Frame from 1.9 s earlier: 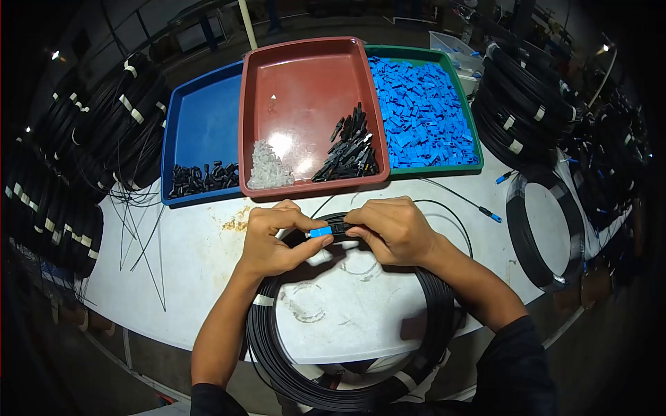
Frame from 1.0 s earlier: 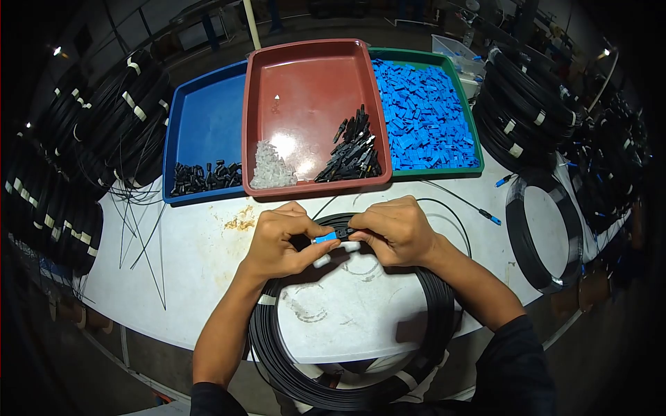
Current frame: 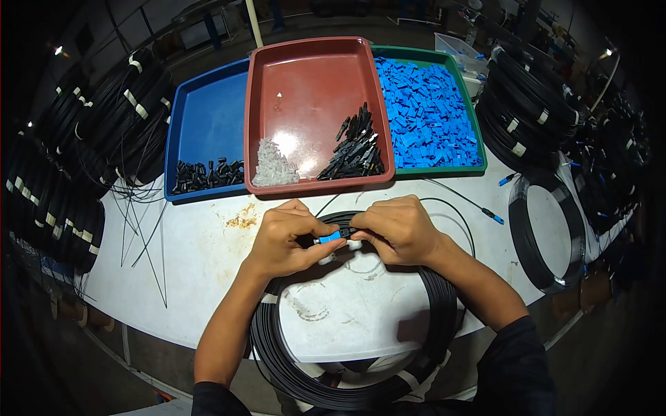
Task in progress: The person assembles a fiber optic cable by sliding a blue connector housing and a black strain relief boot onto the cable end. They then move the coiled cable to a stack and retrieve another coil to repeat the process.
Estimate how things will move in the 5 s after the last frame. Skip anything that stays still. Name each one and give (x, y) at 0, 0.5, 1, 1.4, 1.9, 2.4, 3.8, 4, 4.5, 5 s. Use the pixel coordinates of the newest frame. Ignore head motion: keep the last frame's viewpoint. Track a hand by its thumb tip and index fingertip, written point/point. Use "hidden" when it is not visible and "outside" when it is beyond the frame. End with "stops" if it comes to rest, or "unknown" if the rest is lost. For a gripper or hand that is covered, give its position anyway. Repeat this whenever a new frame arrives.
blue connector with black boot: (335, 236) (333, 231) (337, 232) (344, 229) stops

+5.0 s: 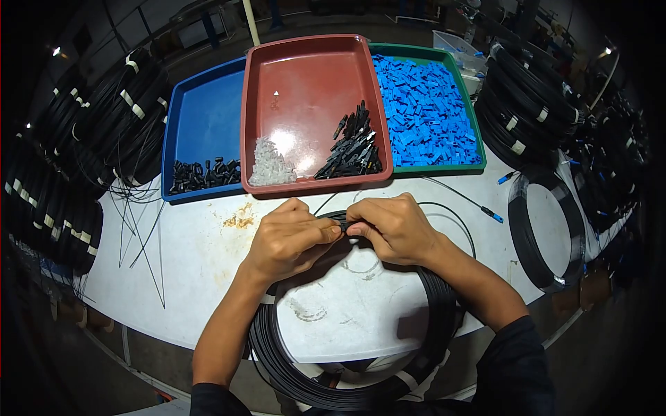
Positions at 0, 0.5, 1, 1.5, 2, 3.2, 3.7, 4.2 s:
blue connector with black boot: (342, 226) (337, 231) (329, 235) (339, 230) stops
right hand: (350, 232)/(355, 219) (363, 237)/(355, 227) stops

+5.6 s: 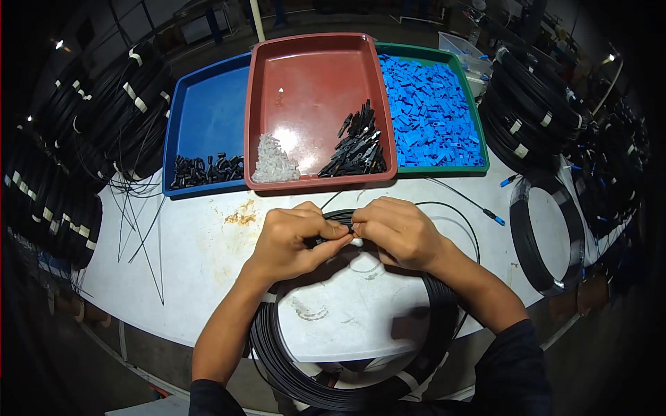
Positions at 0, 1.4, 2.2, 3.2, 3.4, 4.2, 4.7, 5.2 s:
left hand: (346, 241)/(339, 239) (340, 233)/(336, 233) (343, 238)/(338, 235) (344, 241)/(339, 237) (343, 235)/(340, 237) (344, 234)/(340, 237) (337, 225)/(334, 198) (336, 222)/(309, 204)
right hand: (367, 232)/(368, 231) (360, 233)/(361, 226) (363, 238)/(367, 232) (364, 240)/(368, 234) (369, 231)/(368, 227) (365, 233)/(365, 225) (365, 219)/(364, 215) (373, 219)/(370, 217)

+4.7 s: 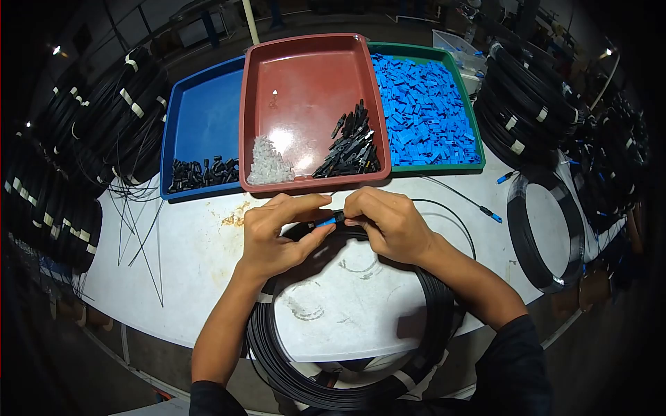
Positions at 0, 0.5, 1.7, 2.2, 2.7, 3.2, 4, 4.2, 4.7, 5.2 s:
coiled black fiber optic cable: (350, 311) (350, 311) (350, 311) (350, 311) (350, 311) (350, 311) (350, 311) (350, 311) (349, 308) (368, 326)
blue connector with black boot: (332, 220) (331, 219) (331, 215) (335, 226) (343, 216) (331, 218) (336, 196) (342, 192) (333, 202) (327, 230)
left hand: (329, 225)/(325, 198) (329, 222)/(300, 205) (325, 220)/(307, 210) (328, 233)/(334, 218) (335, 229)/(345, 222) (327, 224)/(324, 189) (233, 176)/(224, 148) (222, 214)/(223, 200) (351, 392)/(381, 384) outside
right hand: (358, 219)/(356, 215) (366, 219)/(362, 216) (365, 215)/(361, 212) (349, 229)/(351, 221) (362, 217)/(358, 214) (348, 220)/(353, 210) (365, 195)/(359, 187) (380, 191)/(369, 186) (370, 196)/(358, 187) (514, 180)/(510, 162)

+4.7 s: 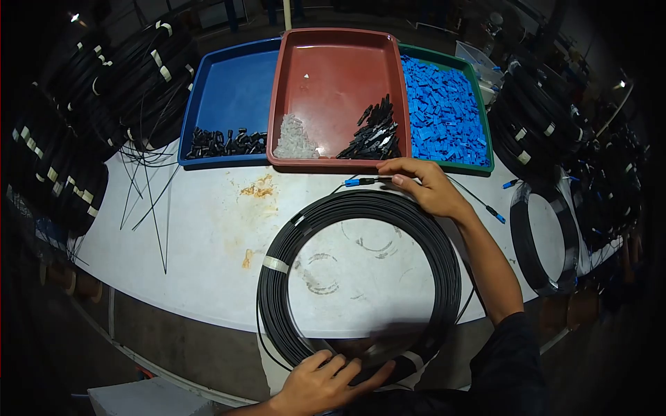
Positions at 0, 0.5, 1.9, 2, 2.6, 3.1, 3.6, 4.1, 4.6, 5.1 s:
coiled black fiber optic cable: (359, 289) (381, 304) (353, 314) (352, 314) (355, 312) (359, 312) (357, 306) stops
blue connector with black boot: (358, 182) (363, 198) hidden hidden hidden hidden hidden hidden hidden hidden
left hand: (360, 370)/(391, 362) (379, 414)/(424, 395) (282, 368)/(288, 355) (279, 368)/(284, 351) (277, 362)/(251, 339) (237, 310)/(181, 299) (293, 224)/(309, 185) (294, 204)/(326, 180) (277, 245)/(298, 221) (284, 279)/(283, 233)
right hand: (393, 179)/(383, 170) (523, 178)/(519, 163) (448, 249)/(461, 230) (447, 250)/(459, 230) (504, 187)/(518, 164) (358, 175)/(359, 144) (376, 198)/(373, 190) (417, 200)/(422, 196) (455, 252)/(448, 240) (473, 285)/(471, 276)

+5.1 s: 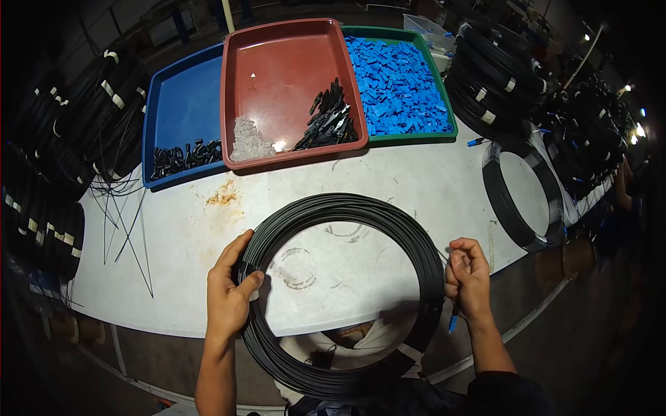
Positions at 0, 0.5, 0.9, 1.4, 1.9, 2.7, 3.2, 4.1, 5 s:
coiled black fiber optic cable: (340, 294) (344, 298) (355, 296) (402, 267) (561, 180) (551, 170) (552, 170) (553, 165) (546, 162)
left hand: (261, 281)/(251, 235) (264, 275)/(249, 243) (265, 290)/(245, 247) (294, 282)/(282, 233) (500, 171)/(491, 135) (508, 161)/(502, 130) (506, 160)/(501, 130) (511, 155)/(506, 122) (521, 152)/(479, 137)
right hand: (455, 253)/(451, 245) (451, 298)/(451, 274) (405, 328)/(447, 284) (461, 314)/(490, 261) (581, 239)/(591, 214) (567, 214)/(572, 195) (567, 213)/(574, 193) (563, 214)/(576, 199) (558, 215)/(567, 219)

